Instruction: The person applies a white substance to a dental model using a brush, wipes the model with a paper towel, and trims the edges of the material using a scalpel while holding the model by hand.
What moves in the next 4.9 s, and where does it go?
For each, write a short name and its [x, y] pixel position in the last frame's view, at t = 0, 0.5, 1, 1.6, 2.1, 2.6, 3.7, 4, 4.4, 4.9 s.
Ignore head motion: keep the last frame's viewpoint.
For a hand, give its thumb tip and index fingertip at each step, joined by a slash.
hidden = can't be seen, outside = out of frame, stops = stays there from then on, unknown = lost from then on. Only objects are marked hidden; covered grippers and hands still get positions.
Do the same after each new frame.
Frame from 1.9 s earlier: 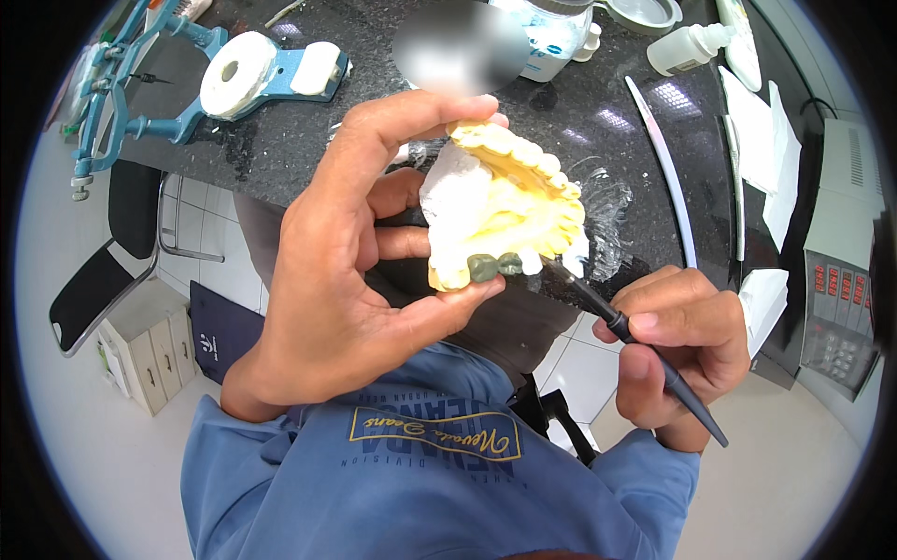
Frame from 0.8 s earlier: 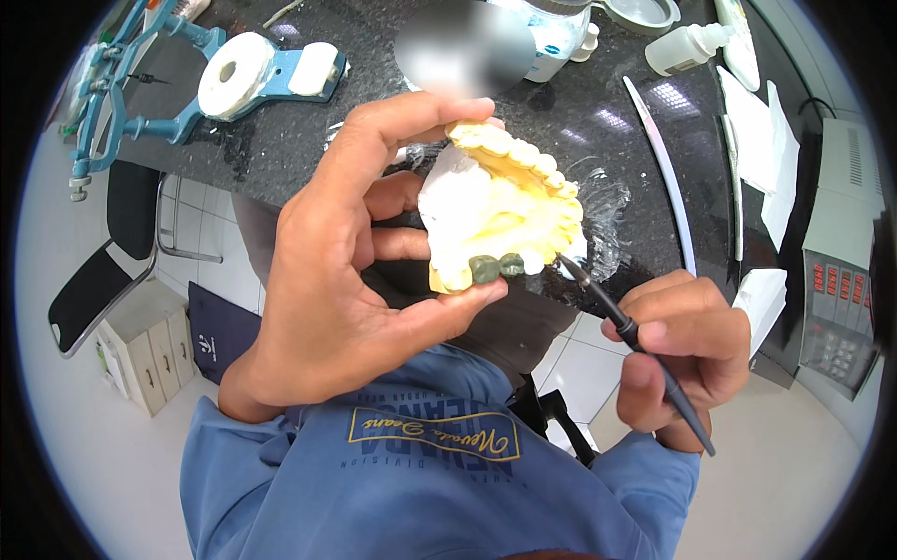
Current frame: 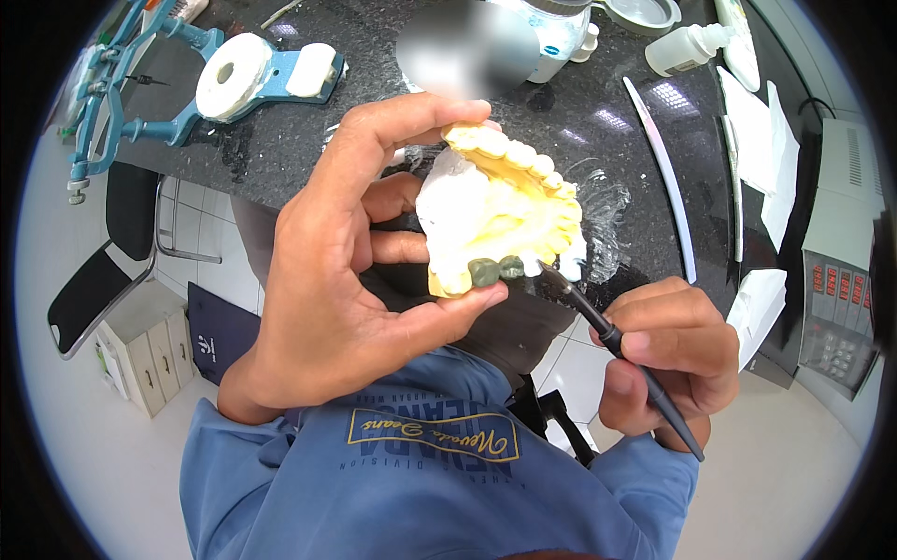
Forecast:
yellow dental model: [498, 210] [500, 210] [508, 220] [512, 220] [512, 221] [484, 210] [441, 202] [420, 218] [450, 247] [471, 269]
dark-handled brush: [629, 357] [634, 357] [654, 333] [643, 332] [642, 331] [651, 329] [828, 316] [748, 213] [713, 177] [713, 177]
white paper towel: [750, 133] [750, 133] [750, 133] [750, 133] [750, 133] [750, 133] [750, 133] [750, 133] [750, 133] [783, 150]
left hand: [491, 285]/[468, 96] [491, 287]/[470, 96] [472, 254]/[492, 138] [482, 255]/[498, 140] [485, 254]/[503, 147] [480, 267]/[434, 116] [476, 270]/[380, 91] [469, 291]/[352, 114] [494, 332]/[374, 126] [516, 325]/[360, 160]
right hand: [589, 353]/[625, 338] [596, 355]/[633, 335] [635, 340]/[658, 315] [620, 337]/[642, 314] [617, 340]/[642, 317] [643, 348]/[660, 311] [793, 301]/[812, 261] [727, 255]/[744, 204] [754, 208]/[762, 193] [772, 167]/[774, 151]

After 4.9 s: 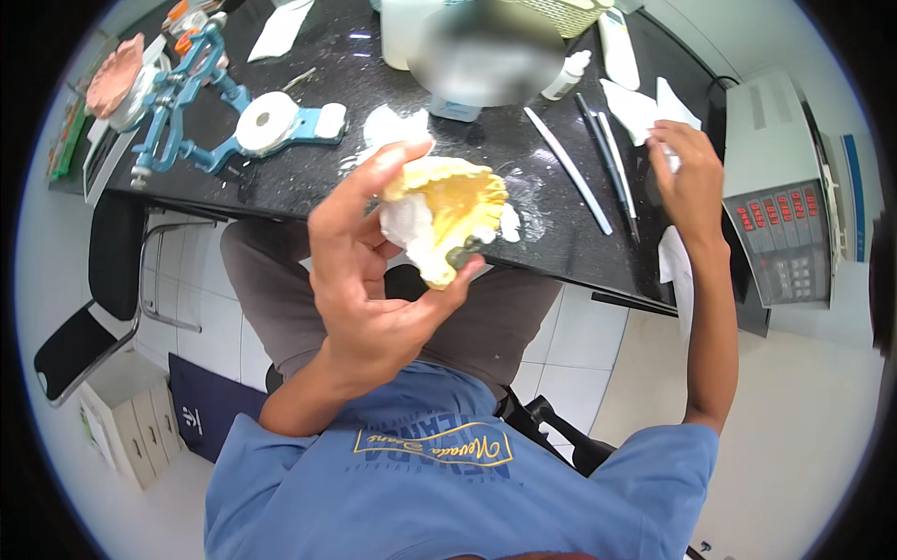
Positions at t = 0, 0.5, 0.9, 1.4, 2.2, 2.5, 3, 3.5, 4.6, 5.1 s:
yellow dental model: [443, 213] [470, 231] [464, 225] [448, 228] [479, 195] [478, 195] [484, 197] [466, 198] [457, 185] [460, 196]
dark-handled brush: [607, 161] [607, 161] [607, 161] [607, 161] [607, 161] [607, 161] [673, 147] [604, 163] [568, 143] [568, 143]
white paper towel: [638, 115] [661, 148] [543, 197] [518, 217] [648, 127] stops
silver scalpel: [619, 171] [619, 171] [619, 171] [619, 171] [619, 171] [619, 171] [619, 171] [619, 171] [557, 242] [543, 250]
left hand: [478, 264]/[391, 150] [506, 283]/[422, 149] [522, 322]/[421, 139] [515, 312]/[426, 140] [494, 233]/[460, 165] [485, 224]/[464, 173] [494, 228]/[465, 166] [488, 246]/[432, 141] [459, 232]/[445, 142] [473, 229]/[447, 149]
right hand: [660, 139]/[660, 128] [690, 152]/[695, 139] [580, 236]/[582, 209] [557, 275]/[525, 223] [685, 147]/[690, 127] [618, 194]/[622, 170] [660, 174]/[662, 148] [625, 204]/[621, 170] [525, 261]/[540, 226] [510, 275]/[536, 233]

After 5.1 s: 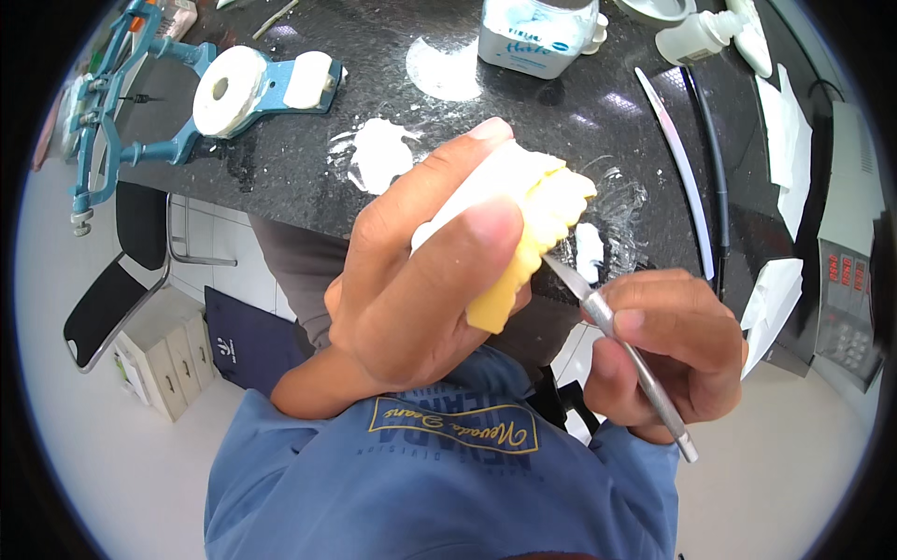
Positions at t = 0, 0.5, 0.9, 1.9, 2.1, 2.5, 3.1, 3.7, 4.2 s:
yellow dental model: [516, 221] [516, 230] [518, 230] [515, 234] [517, 235] [499, 217] [492, 200] stops
silver scalpel: [628, 350] [635, 359] [635, 356] [654, 353] [654, 355] stops
left hand: [531, 250]/[495, 162] [530, 245]/[495, 181] [538, 244]/[497, 191] [518, 234]/[523, 211] [520, 239]/[529, 230] [512, 236]/[490, 189] [512, 248]/[415, 129] [523, 254]/[415, 111] [519, 256]/[414, 114]
right hand: [571, 335]/[625, 309] [583, 331]/[631, 312] [579, 325]/[628, 308] [582, 306]/[619, 299] [577, 302]/[618, 301] [580, 313]/[618, 311] [580, 312]/[618, 307] [583, 315]/[618, 304] [581, 321]/[619, 308]

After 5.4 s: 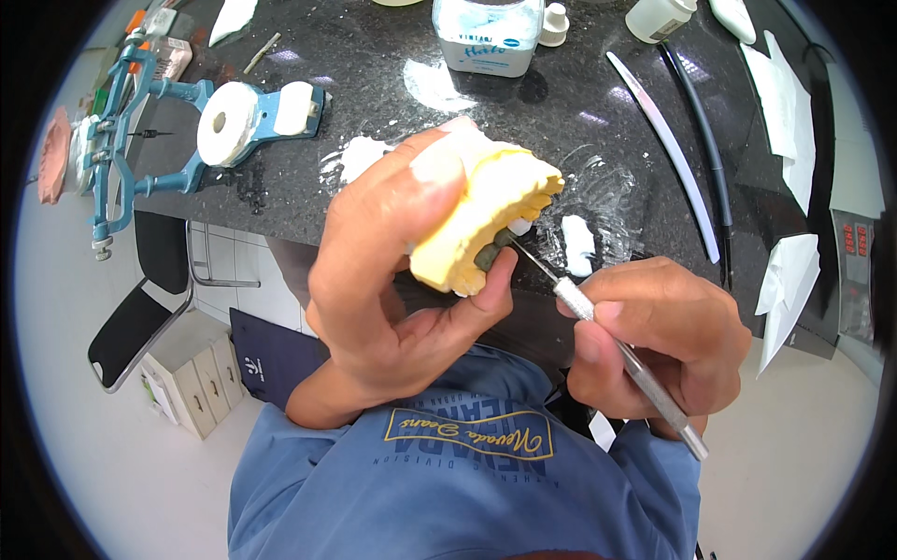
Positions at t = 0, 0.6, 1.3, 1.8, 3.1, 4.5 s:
yellow dental model: [484, 207] [495, 217] [486, 208] [462, 197] hidden [474, 197]
dark-handled brush: [713, 155] [713, 155] [713, 155] [713, 155] [713, 155] [859, 261]
silver scalpel: [617, 344] [614, 340] [612, 343] [616, 356] [602, 352] [727, 137]
left hand: [509, 255]/[416, 149] [511, 244]/[456, 183] [511, 254]/[432, 167] [510, 256]/[376, 104] unknown
right hand: [581, 319]/[609, 295] [575, 308]/[606, 294] [586, 316]/[609, 299] [563, 329]/[606, 316] [574, 318]/[608, 309] [850, 220]/[851, 230]

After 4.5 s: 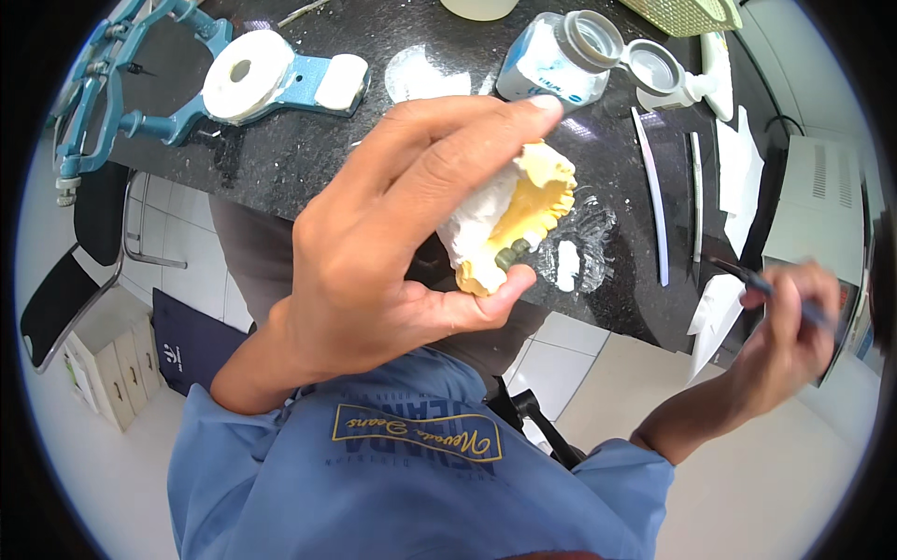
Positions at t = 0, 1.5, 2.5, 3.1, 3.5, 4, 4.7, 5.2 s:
yellow dental model: [512, 214] [534, 219] [532, 226] [539, 224] [504, 227] [367, 204] [269, 190] [253, 187]
dark-handled brush: [788, 297] [628, 348] [626, 344] [624, 349] [710, 323] hidden hidden outside
left hand: [501, 260]/[533, 116] [535, 275]/[563, 170] [535, 284]/[544, 162] [533, 280]/[550, 185] [524, 283]/[529, 155] [423, 270]/[320, 123] [324, 232]/[207, 150] [311, 221]/[197, 139]
right hand: [783, 269]/[783, 276] [581, 341]/[620, 329] [578, 342]/[620, 329] [574, 334]/[615, 319] [684, 366]/[728, 331] unknown

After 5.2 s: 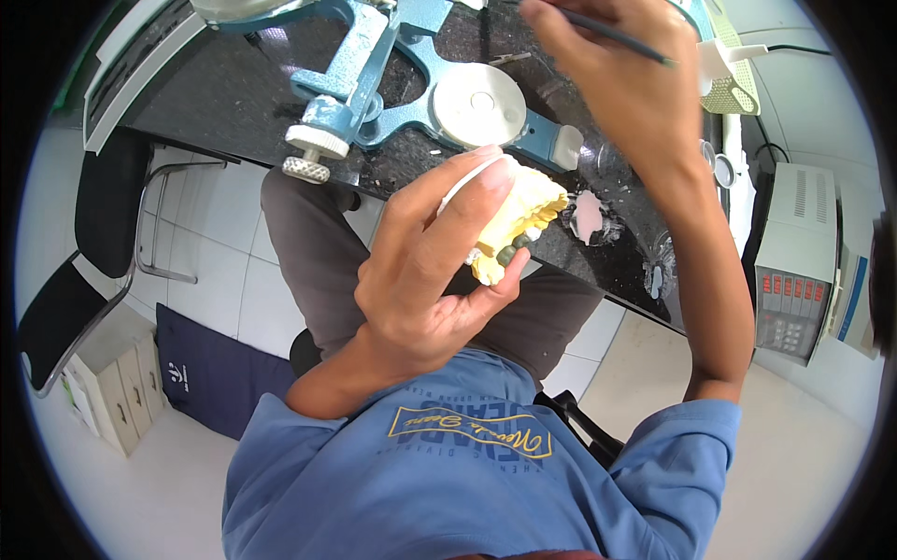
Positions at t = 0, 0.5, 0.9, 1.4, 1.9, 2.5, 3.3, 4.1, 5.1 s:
yellow dental model: [507, 217] [540, 210] hidden hidden hidden [531, 214] [528, 211] [522, 217] [518, 219]
dark-handled brush: [596, 25] [659, 299] [637, 310] [634, 304] [637, 305] [637, 303] [636, 301] [642, 302] [643, 296]
left hand: [521, 248]/[500, 165] [515, 235]/[545, 137] unknown
right hand: [544, 3]/outside [658, 324]/[668, 294] [617, 318]/[639, 296] [619, 326]/[638, 289] [608, 310]/[636, 289] [613, 313]/[639, 290] [624, 333]/[643, 290] [622, 319]/[652, 293] [628, 311]/[655, 294]

